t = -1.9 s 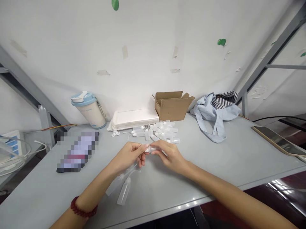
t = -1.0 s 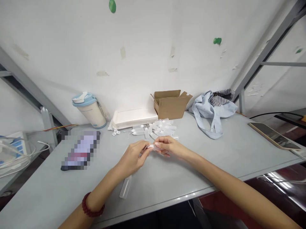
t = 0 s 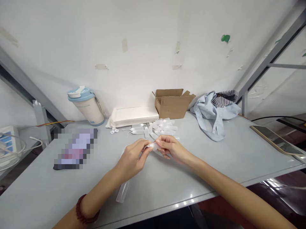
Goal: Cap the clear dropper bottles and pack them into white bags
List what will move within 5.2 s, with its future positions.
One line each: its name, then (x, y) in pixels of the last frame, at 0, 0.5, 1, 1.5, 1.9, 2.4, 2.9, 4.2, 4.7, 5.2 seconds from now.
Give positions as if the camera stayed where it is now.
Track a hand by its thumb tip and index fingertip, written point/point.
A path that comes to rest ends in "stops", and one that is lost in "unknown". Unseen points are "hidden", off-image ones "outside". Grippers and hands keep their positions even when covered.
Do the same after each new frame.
clear dropper bottle: (122, 191) (122, 191) (122, 191) (122, 191) (122, 191) (122, 191) (122, 191) (148, 142) (148, 149) (151, 149)
small white cap: hidden hidden hidden hidden hidden (116, 134) (121, 138) (139, 137) (139, 144) (143, 148)
left hand: (150, 148)/(152, 149) (151, 146)/(147, 159) (151, 145)/(148, 160) (126, 131)/(128, 130) (112, 133)/(115, 128) (118, 136)/(120, 135) (125, 141)/(122, 141) (141, 136)/(141, 138) (144, 147)/(144, 149) (147, 153)/(144, 158)
right hand: (156, 141)/(160, 145) (156, 144)/(158, 153) (156, 145)/(151, 151) (159, 138)/(152, 133) (154, 151)/(146, 147) (157, 148)/(151, 145) (129, 218)/(119, 192) (149, 144)/(151, 144) (151, 148)/(152, 147) (150, 144)/(152, 146)

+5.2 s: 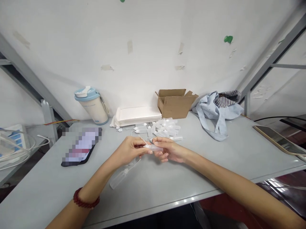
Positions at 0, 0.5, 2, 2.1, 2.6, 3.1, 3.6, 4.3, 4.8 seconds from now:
small white cap: (147, 146) (149, 141) (149, 142) (148, 143) (149, 142) (150, 143) (151, 143) (154, 144) (154, 147)
left hand: (152, 151)/(149, 156) (152, 140)/(151, 149) (153, 143)/(151, 146) (153, 145)/(151, 145) (153, 140)/(150, 148) (152, 144)/(152, 147) (152, 144)/(154, 145) (155, 145)/(147, 157) (155, 149)/(152, 154)
right hand: (154, 142)/(157, 145) (155, 137)/(159, 142) (153, 147)/(161, 150) (154, 143)/(162, 150) (152, 147)/(158, 150) (155, 147)/(157, 150) (155, 145)/(160, 149) (158, 139)/(161, 146) (156, 137)/(166, 146)

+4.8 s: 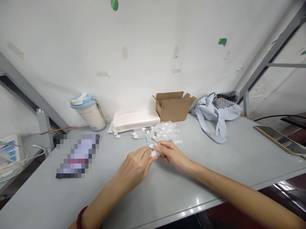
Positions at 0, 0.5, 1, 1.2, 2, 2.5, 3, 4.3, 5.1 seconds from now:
clear dropper bottle: hidden hidden (130, 164) (130, 164) (133, 164) (146, 145) (155, 144) (152, 146) (152, 146)
small white cap: hidden hidden (118, 136) (119, 138) (123, 138) (129, 137) (144, 144) (137, 138) (144, 145)
left hand: (154, 157)/(151, 162) (150, 153)/(151, 152) (116, 138)/(118, 134) (118, 139)/(121, 136) (123, 139)/(124, 138) (131, 136)/(131, 138) (146, 146)/(151, 141) (138, 139)/(139, 140) (146, 144)/(146, 152)
right hand: (154, 144)/(165, 153) (154, 142)/(163, 150) (163, 136)/(157, 132) (164, 137)/(156, 133) (129, 163)/(138, 163) (145, 145)/(151, 148) (154, 144)/(155, 143) (152, 148)/(149, 144) (154, 146)/(151, 143)

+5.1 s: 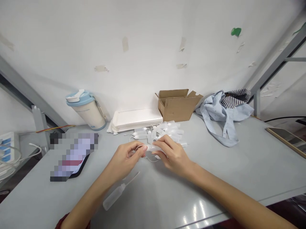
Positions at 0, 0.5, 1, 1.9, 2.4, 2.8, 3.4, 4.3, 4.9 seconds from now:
clear dropper bottle: (154, 148) (154, 149) (153, 150) (155, 152) (161, 161) stops
clear dropper bottle: (114, 197) (114, 197) (114, 197) (114, 197) (114, 197) (114, 197) (114, 197) (114, 197) (120, 193)
small white cap: (145, 148) (147, 149) (147, 150) (150, 152) (156, 159) stops
left hand: (147, 147)/(147, 155) (148, 150)/(148, 154) (150, 150)/(144, 162) (151, 152)/(147, 165) (115, 134)/(117, 137) (117, 136)/(116, 132) (119, 138)/(121, 132) (118, 139)/(122, 136) (118, 140)/(121, 136)
right hand: (156, 149)/(153, 146) (155, 148)/(152, 149) (156, 149)/(153, 153) (154, 146)/(159, 158) (161, 138)/(157, 135) (155, 147)/(153, 135) (149, 153)/(147, 137) (128, 190)/(116, 187) (117, 224)/(113, 212)

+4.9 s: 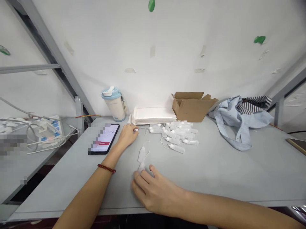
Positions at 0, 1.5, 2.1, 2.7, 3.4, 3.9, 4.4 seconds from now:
clear dropper bottle: (140, 170) (160, 148) (167, 140) (167, 144) (169, 145) (168, 139) (169, 141)
small white cap: (136, 130) (143, 126) (153, 128) (163, 136) (163, 140) (162, 138) (165, 140)
left hand: (136, 131)/(138, 129) (145, 127)/(144, 125) (156, 130)/(155, 129) (166, 137)/(167, 137) (166, 140)/(167, 136) (166, 137)/(161, 145) (169, 141)/(169, 143)
right hand: (139, 190)/(135, 183) (160, 151)/(158, 150) (169, 135)/(164, 135) (169, 137)/(164, 139) (169, 137)/(165, 136) (166, 142)/(165, 137) (171, 133)/(175, 146)

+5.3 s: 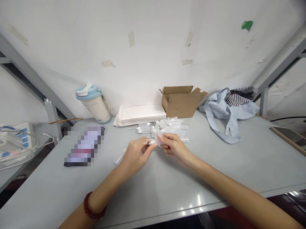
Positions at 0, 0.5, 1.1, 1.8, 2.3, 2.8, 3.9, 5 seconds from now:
clear dropper bottle: (158, 142) (157, 143) (159, 142) (167, 148) (167, 148) (167, 148) hidden hidden
clear dropper bottle: (120, 158) (120, 158) (120, 158) (120, 158) (120, 158) (120, 158) (158, 150) (154, 142)
small white cap: (153, 142) (153, 143) (154, 143) (161, 146) (161, 146) (161, 146) hidden hidden
left hand: (155, 144)/(153, 151) (155, 145)/(152, 152) (156, 144)/(151, 157) (123, 133)/(129, 130) (113, 131)/(120, 124) (116, 130)/(121, 125) (148, 134)/(146, 129) (149, 138)/(147, 135)
right hand: (157, 135)/(164, 144) (157, 137)/(161, 146) (158, 137)/(158, 144) (168, 125)/(164, 120) (166, 130)/(159, 127) (126, 162)/(127, 150) (154, 152)/(148, 150) (160, 147)/(150, 149)

